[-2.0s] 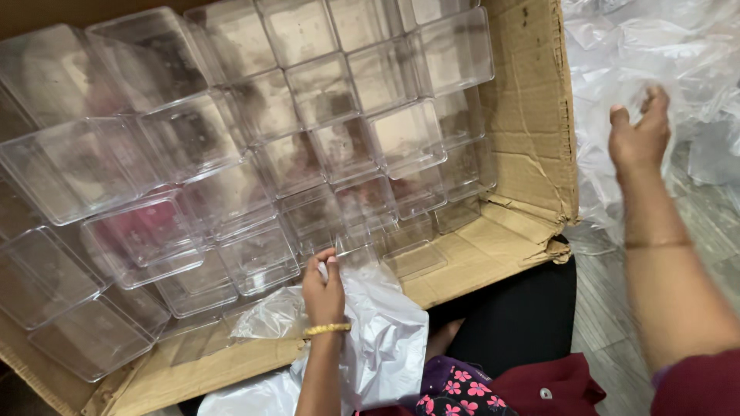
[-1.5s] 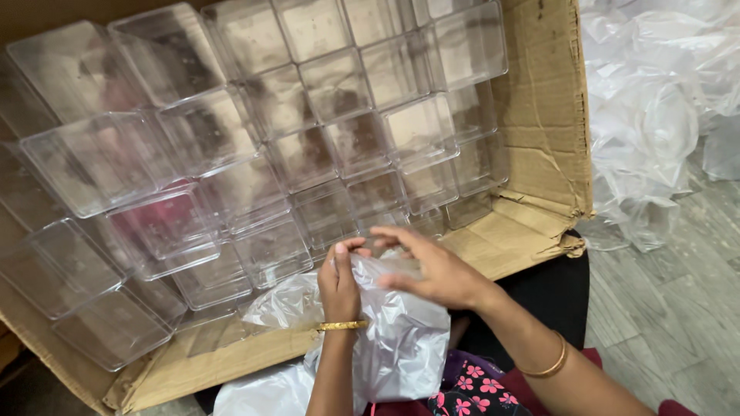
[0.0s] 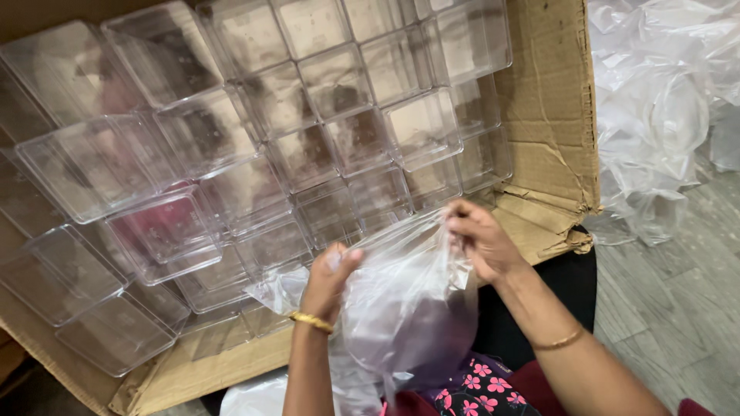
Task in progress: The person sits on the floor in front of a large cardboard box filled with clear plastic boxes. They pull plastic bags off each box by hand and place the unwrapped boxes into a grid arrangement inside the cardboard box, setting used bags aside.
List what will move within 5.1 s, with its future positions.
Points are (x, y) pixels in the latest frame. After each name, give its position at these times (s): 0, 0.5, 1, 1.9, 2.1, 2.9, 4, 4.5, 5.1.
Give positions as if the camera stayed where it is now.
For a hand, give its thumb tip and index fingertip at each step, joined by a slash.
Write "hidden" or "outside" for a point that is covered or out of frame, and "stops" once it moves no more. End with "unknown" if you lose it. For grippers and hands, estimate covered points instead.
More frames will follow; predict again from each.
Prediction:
bunch of thin plastic bags: (399, 312) (405, 299) (413, 269) (431, 294) (428, 306) (421, 300) (419, 302) (423, 285) (420, 300)
clear plastic box: (423, 127) (423, 127) (426, 159) (538, 155) (660, 69) hidden hidden hidden hidden
clear plastic box: (472, 40) (472, 40) (472, 40) (472, 40) (472, 40) (472, 40) (472, 40) (466, 33) (388, 123)
thin translucent plastic bag: (407, 283) (407, 264) (432, 222) (520, 148) (650, 71) (665, 67) hidden hidden hidden
left hand: (357, 253)/(348, 266) (373, 210)/(372, 195) (393, 140)/(390, 140) (437, 202)/(447, 206) (423, 214)/(431, 218) (381, 221)/(399, 222) (396, 236)/(379, 208) (390, 231)/(387, 219) (389, 229)/(378, 213)
right hand: (452, 222)/(445, 220) (425, 219)/(429, 203) (453, 140)/(456, 131) (643, 110)/(613, 111) outside (430, 169)/(438, 107) (422, 187)/(409, 145) (421, 13)/outside (360, 157)/(414, 99)

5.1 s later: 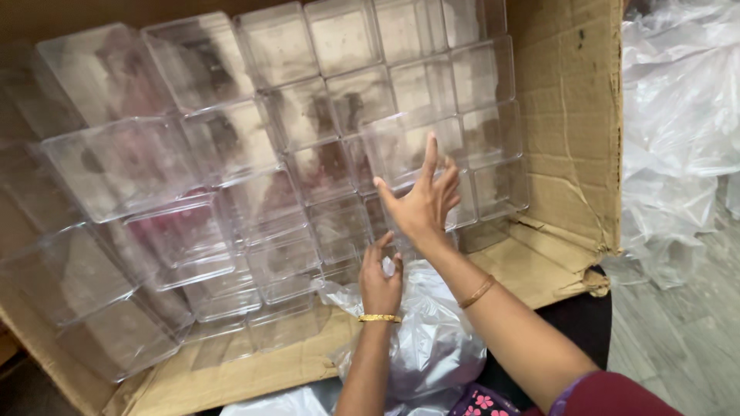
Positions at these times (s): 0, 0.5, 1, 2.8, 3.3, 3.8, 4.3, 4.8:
bunch of thin plastic bags: (428, 329) (422, 336) (410, 338) (391, 361) (392, 361) (392, 361) (422, 351) (431, 344)
clear plastic box: (414, 150) (435, 219) (431, 214) stops
left hand: (401, 252)/(391, 235) (396, 255)/(386, 232) (372, 277)/(366, 243) (356, 285)/(357, 278) (354, 284)/(357, 278) (356, 284)/(362, 278) (409, 240)/(407, 245) (422, 245)/(429, 253)
right hand: (379, 178)/(440, 127) (413, 262)/(476, 213) (453, 298)/(474, 268) unknown

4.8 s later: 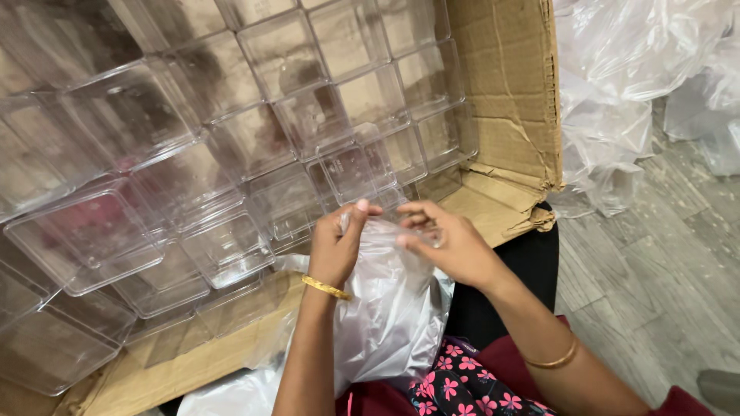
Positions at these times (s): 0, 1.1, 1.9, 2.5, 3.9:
bunch of thin plastic bags: (387, 300) (393, 297) (389, 304) (417, 280) (413, 284)
clear plastic box: (358, 171) (358, 171) (389, 186) (572, 155) hidden
thin translucent plastic bag: hidden (397, 268) (397, 211) (557, 151) hidden
left hand: (368, 205)/(378, 212) (340, 228)/(332, 229) (341, 153)/(338, 158) (405, 187)/(410, 188) (396, 196)/(406, 194)
right hand: (408, 239)/(406, 218) (418, 195)/(403, 181) (412, 154)/(411, 150) (631, 146)/(595, 146) (426, 194)/(424, 187)

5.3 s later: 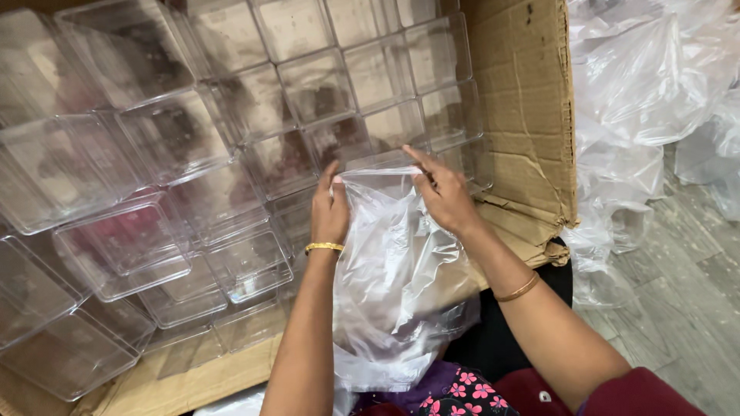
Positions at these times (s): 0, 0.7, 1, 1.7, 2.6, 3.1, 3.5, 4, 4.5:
bunch of thin plastic bags: (393, 312) (396, 353) (385, 347) (444, 316) (418, 321) (403, 320) (281, 304) (215, 307) (273, 313)
clear plastic box: (377, 196) (407, 243) (432, 244) (636, 202) (621, 209) (621, 209) hidden hidden hidden
clear plastic box: (124, 247) (124, 247) (124, 247) (124, 247) (124, 247) (124, 247) (124, 247) (127, 248) (244, 224)
thin translucent plastic bag: (399, 260) (413, 272) (437, 256) (628, 201) (620, 221) (620, 221) hidden hidden hidden
thin translucent plastic bag: hidden hidden hidden hidden hidden (406, 299) (287, 285) (212, 288) (281, 269)
left hand: (338, 179)/(336, 168) (367, 207)/(372, 217) (384, 187)/(380, 211) (445, 201)/(455, 207) (410, 227)/(421, 218) (374, 226)/(383, 240) (197, 240)/(191, 253) (69, 243)/(68, 245) (189, 212)/(204, 209)
right hand: (417, 174)/(409, 150) (434, 200)/(425, 196) (458, 197)/(431, 196) (701, 248)/(678, 217) (432, 243)/(427, 241) (417, 223)/(406, 231) (304, 192)/(297, 189) (194, 216)/(155, 186) (272, 169)/(267, 163)

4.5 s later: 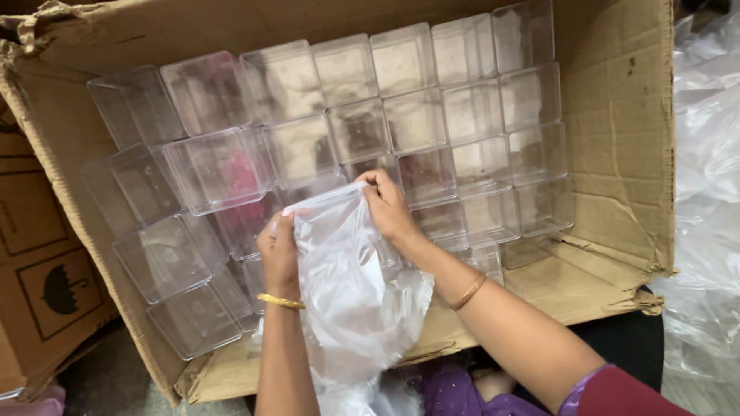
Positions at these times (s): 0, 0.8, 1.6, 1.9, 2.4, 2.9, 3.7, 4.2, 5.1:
bunch of thin plastic bags: (347, 318) (317, 361) (414, 321) (433, 309) (414, 263) (400, 280) (226, 251) (302, 288) (300, 289)
clear plastic box: (335, 231) (418, 303) (731, 224) hidden hidden hidden hidden hidden hidden
clear plastic box: (217, 170) (217, 170) (217, 170) (217, 170) (217, 170) (217, 170) (211, 170) (331, 212) (444, 196)
thin translucent plastic bag: (358, 277) (406, 314) (731, 218) hidden hidden hidden hidden hidden hidden
thin translucent plastic bag: hidden hidden hidden hidden hidden (407, 267) (246, 218) (331, 235) (425, 196)
left hand: (290, 215)/(301, 215) (386, 208)/(386, 213) (375, 195)/(394, 204) (376, 187)/(402, 199) (394, 207)/(399, 211) (360, 225)/(375, 237) (167, 159)/(165, 148) (289, 189)/(298, 194) (225, 182)/(210, 185)
right hand: (363, 187)/(359, 181) (449, 239)/(395, 240) outside (517, 195)/(522, 165) (422, 202)/(414, 211) (421, 209)/(417, 225) (253, 138)/(232, 121) (366, 172)/(362, 171) (511, 161)/(468, 157)

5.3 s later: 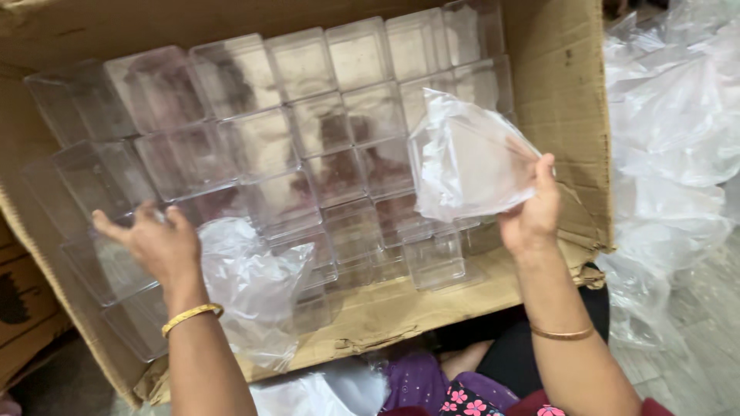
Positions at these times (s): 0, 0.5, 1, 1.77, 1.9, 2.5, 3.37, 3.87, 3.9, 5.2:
bunch of thin plastic bags: (254, 289) (254, 289) (254, 289) (254, 289) (254, 289) (254, 289) (254, 289) (254, 289) (254, 289) (336, 316)
clear plastic box: (486, 162) (665, 181) (688, 191) (680, 188) stops
clear plastic box: (87, 185) (112, 208) (139, 232) (425, 244) (447, 249) (463, 269) (444, 264) stops
clear plastic box: (106, 266) (106, 266) (106, 266) (106, 266) (106, 266) (106, 266) (138, 239) (362, 226) (363, 226) (402, 264)
thin translucent plastic bag: (468, 159) (659, 175) (680, 185) (675, 191) stops
left hand: (170, 208)/(152, 204) (151, 238)/(125, 243) (157, 241)/(101, 219) (437, 286)/(421, 233) (428, 272)/(390, 230) (440, 300)/(418, 254) (171, 245)/(147, 240) (342, 247)/(346, 241) (348, 250)/(352, 245) (376, 280)/(361, 230)
right hand: (552, 153)/(515, 139) outside/(722, 189) (691, 205)/(715, 199) (448, 260)/(459, 218) (469, 259)/(474, 223) (504, 249)/(488, 245) (475, 288)/(469, 270) (454, 294)/(451, 266) (455, 293)/(452, 267) (506, 255)/(512, 199)

